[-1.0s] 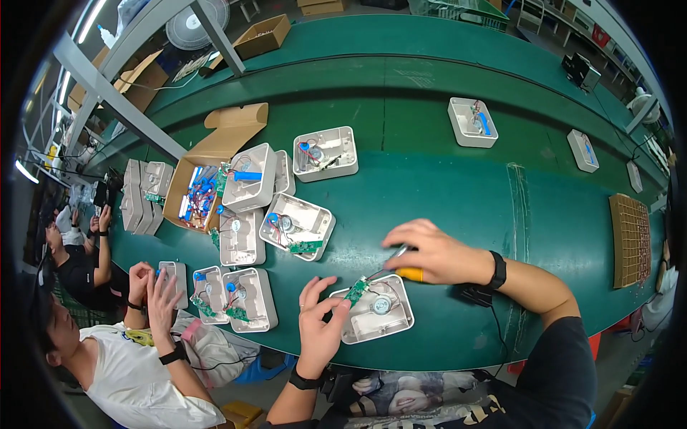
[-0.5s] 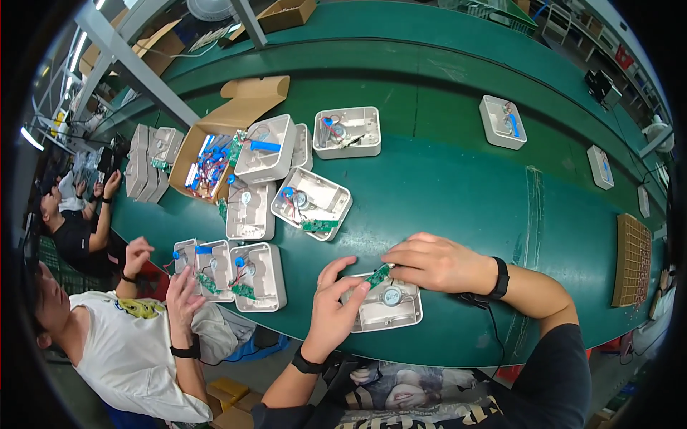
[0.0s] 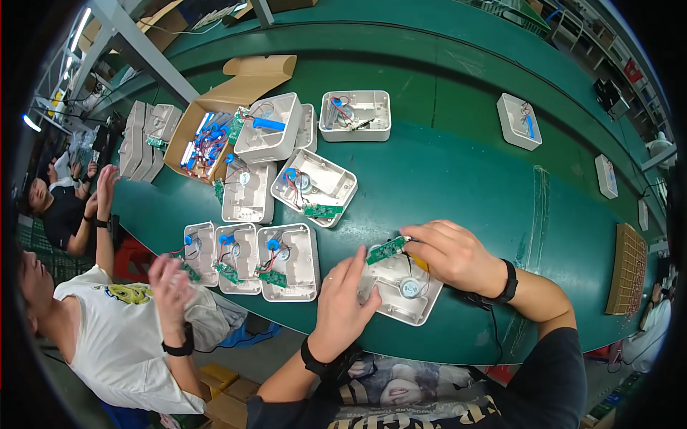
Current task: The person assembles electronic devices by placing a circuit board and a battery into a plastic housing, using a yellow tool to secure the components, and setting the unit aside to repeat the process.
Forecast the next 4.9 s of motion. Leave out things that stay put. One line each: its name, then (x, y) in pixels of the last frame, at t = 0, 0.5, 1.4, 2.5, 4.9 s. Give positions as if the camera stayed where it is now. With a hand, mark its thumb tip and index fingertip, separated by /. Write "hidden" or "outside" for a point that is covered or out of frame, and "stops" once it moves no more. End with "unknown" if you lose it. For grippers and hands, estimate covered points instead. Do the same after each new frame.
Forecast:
white plastic housing with speaker: (403, 289) (418, 293) (423, 294) (427, 280) (415, 287)
green circuit board: (385, 250) (393, 270) (403, 264) (401, 263) (388, 273)
blue cylindrical battery: (438, 225) (441, 223) (441, 223) (439, 227) (418, 265)
left hand: (373, 291)/(361, 248) (397, 279)/(386, 246) (397, 282)/(396, 275) (398, 283)/(393, 284) (389, 288)/(382, 289)
right hand: (418, 258)/(411, 246) (431, 269)/(421, 257) (436, 268)/(433, 262) (446, 290)/(438, 263) (418, 273)/(409, 251)

